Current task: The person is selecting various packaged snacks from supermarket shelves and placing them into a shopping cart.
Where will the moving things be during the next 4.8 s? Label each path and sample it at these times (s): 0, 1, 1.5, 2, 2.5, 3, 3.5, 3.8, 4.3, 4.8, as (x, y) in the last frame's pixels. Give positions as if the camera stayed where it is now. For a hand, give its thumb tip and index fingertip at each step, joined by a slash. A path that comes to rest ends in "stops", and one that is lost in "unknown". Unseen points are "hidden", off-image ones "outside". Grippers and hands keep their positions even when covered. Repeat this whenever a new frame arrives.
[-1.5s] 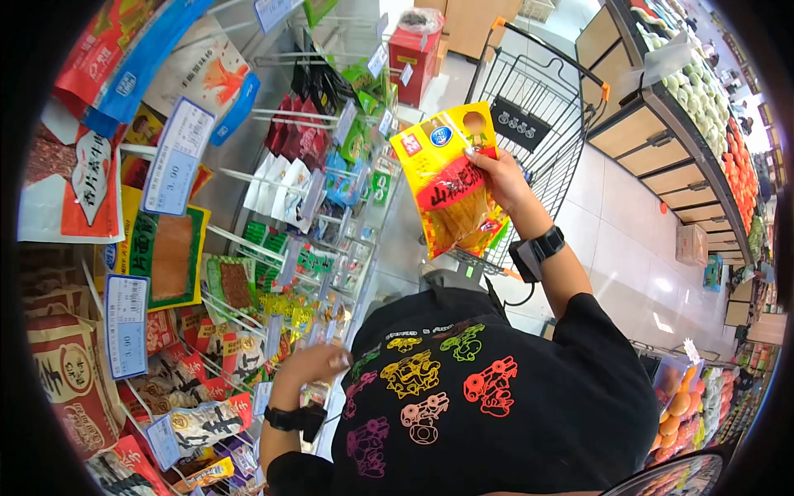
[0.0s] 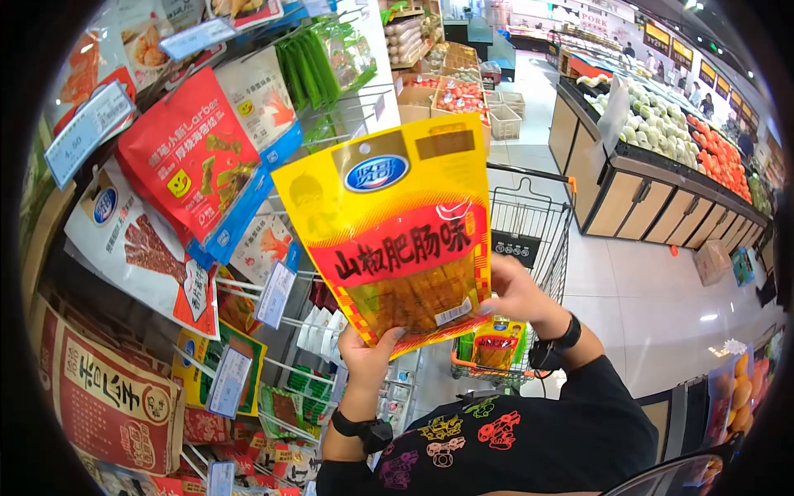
yellow and red snack packet: (397, 242) (419, 274) (445, 301) (462, 310) (440, 309) (476, 354) (516, 308) (517, 310) (496, 339) (501, 332)
left hand: (400, 326)/(386, 310) (415, 367)/(401, 330) (424, 366)/(420, 337) unknown
right hand: (479, 311)/(458, 270) (485, 297)/(474, 279) (536, 248)/(516, 277) (530, 251)/(500, 267) (506, 246)/(470, 252) (457, 373)/(433, 374) (528, 322)/(517, 319) (533, 323)/(530, 325) (510, 356)/(504, 355) (526, 333)/(523, 331)

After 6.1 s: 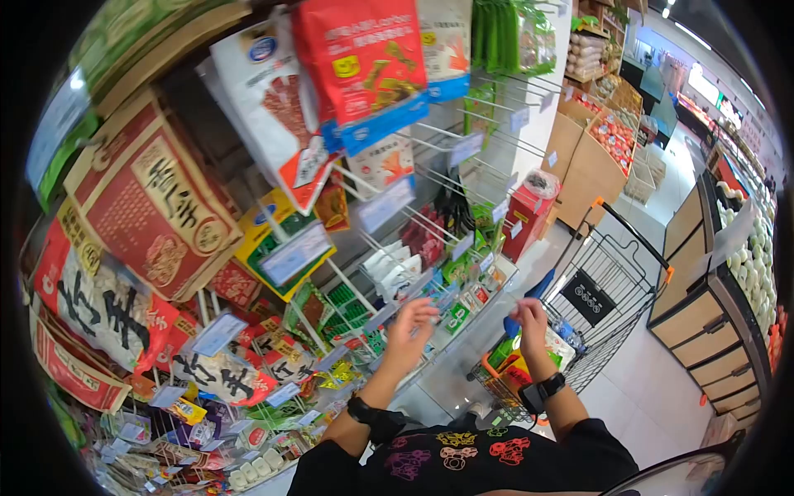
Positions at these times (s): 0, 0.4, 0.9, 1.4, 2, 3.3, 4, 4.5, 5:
yellow and green snack packet: (280, 242) (280, 242) (293, 241) (283, 252) (297, 239) stops
small red and tan sunflower seed bag: (236, 283) (236, 283) (236, 283) (236, 283) (239, 285) (235, 304) (243, 319) (252, 315) (270, 318)
left hand: (429, 325)/(430, 303) (283, 315)/(271, 297) (301, 298)/(283, 276) (285, 308)/(265, 288) (256, 303)/(233, 296) (257, 346)/(221, 329) (264, 352)/(234, 336) (266, 348)/(261, 320) (254, 353)/(262, 332)
right hand: (523, 305)/(519, 305) (368, 277)/(361, 270) (313, 273)/(305, 257) (297, 305)/(287, 291) (247, 288)/(245, 264) (268, 294)/(267, 275) (279, 334)/(270, 308) (305, 375)/(284, 331) (314, 372)/(301, 343)

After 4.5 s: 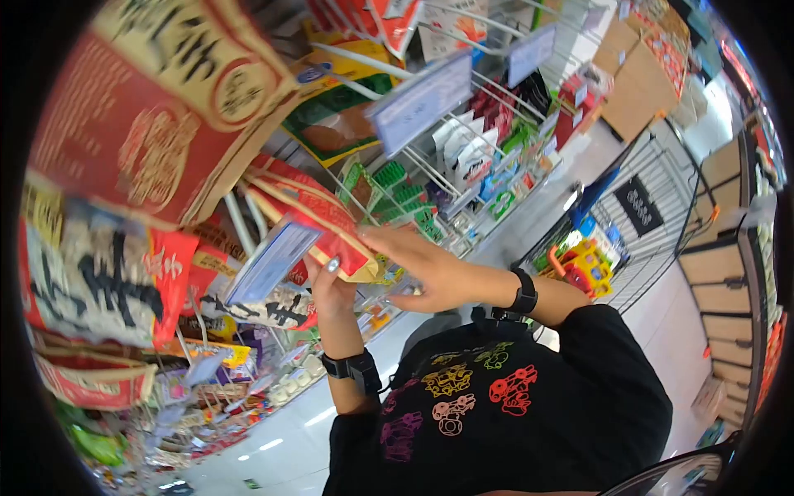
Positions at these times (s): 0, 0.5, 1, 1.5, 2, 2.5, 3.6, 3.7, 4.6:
small red and tan sunflower seed bag: (310, 217) (344, 207) (342, 199) (345, 208) (310, 219) (290, 224) (306, 284) (302, 286) (286, 295)
left hand: (331, 262)/(315, 221) (310, 270)/(313, 236) (303, 271)/(312, 242) (302, 272)/(318, 235) (346, 253)/(301, 218) (335, 269)/(289, 245) (345, 329)/(282, 315) (330, 327)/(272, 312) (320, 316)/(302, 290)
right hand: (395, 294)/(369, 236) (400, 284)/(387, 248) (406, 278)/(394, 259) (405, 282)/(392, 258) (380, 270)/(373, 222) (353, 265)/(359, 223) (394, 254)/(375, 260) (396, 254)/(379, 268) (385, 279)/(365, 285)

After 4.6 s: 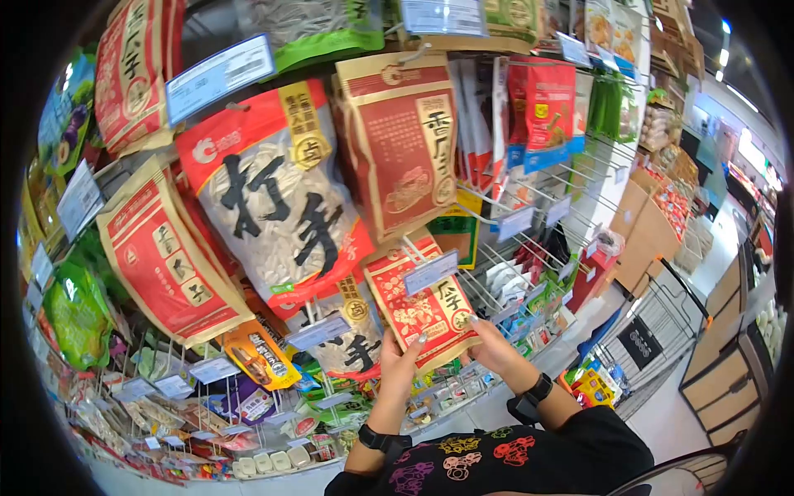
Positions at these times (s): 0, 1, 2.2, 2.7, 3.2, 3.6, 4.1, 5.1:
small red and tan sunflower seed bag: (419, 301) (407, 312) (377, 304) (399, 283) (391, 273) stops
large tan seed bag with red panel: (167, 258) (167, 258) (167, 258) (167, 258) (167, 258) (169, 256) (161, 280) (112, 306)
left hand: (417, 338)/(405, 322) (422, 342)/(407, 325) (409, 364)/(379, 330) (395, 389)/(390, 367) (212, 379)/(200, 360) (191, 339)/(149, 316) (228, 374)/(150, 317) (167, 370)/(153, 355)
right hand: (471, 318)/(451, 327) (470, 320)/(453, 316) (436, 291)/(426, 290) (434, 289)/(434, 280) (385, 402)/(361, 387) (222, 336)/(215, 271) (216, 392)/(195, 324) (239, 401)/(227, 364)

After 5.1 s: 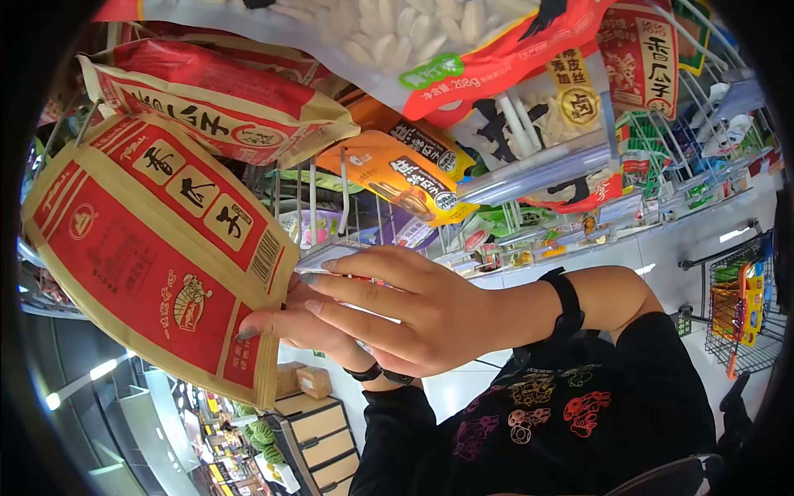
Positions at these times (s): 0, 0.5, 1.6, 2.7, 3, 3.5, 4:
large tan seed bag with red panel: (161, 254) (186, 241) (177, 140) (186, 163) stops
left hand: (241, 325)/(234, 281) (242, 300)/(230, 270) (316, 239)/(188, 257) (421, 350)/(393, 359) (487, 235)/(466, 204) (519, 204)/(477, 163) (515, 206)/(473, 168)
right hand: (369, 334)/(325, 302) (407, 407)/(394, 376) unknown

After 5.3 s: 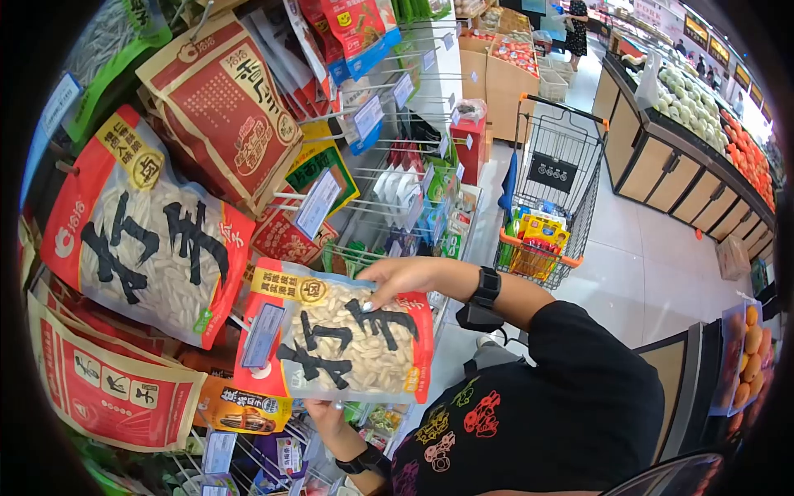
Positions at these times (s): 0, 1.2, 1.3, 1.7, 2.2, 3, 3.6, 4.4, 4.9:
small clear and red bag of white seeds: (337, 335) (468, 231) (477, 210) (484, 207) (468, 200) (453, 203) (468, 199) (481, 183) (495, 187)
left hand: (339, 399)/(320, 366) (478, 278)/(479, 261) (436, 256)/(430, 246) (442, 234)/(431, 219) (442, 232)/(425, 226) (414, 235)/(409, 221) (424, 233)/(425, 217) (458, 233)/(450, 216) (455, 232)/(456, 231)
right hand: (371, 310)/(357, 309) (457, 240)/(453, 267) (470, 222)/(463, 252) (484, 222)/(472, 250) (492, 225)/(465, 250) (527, 210)/(487, 213) (537, 197)/(500, 200) (548, 221)/(508, 212) (548, 242)/(510, 232)

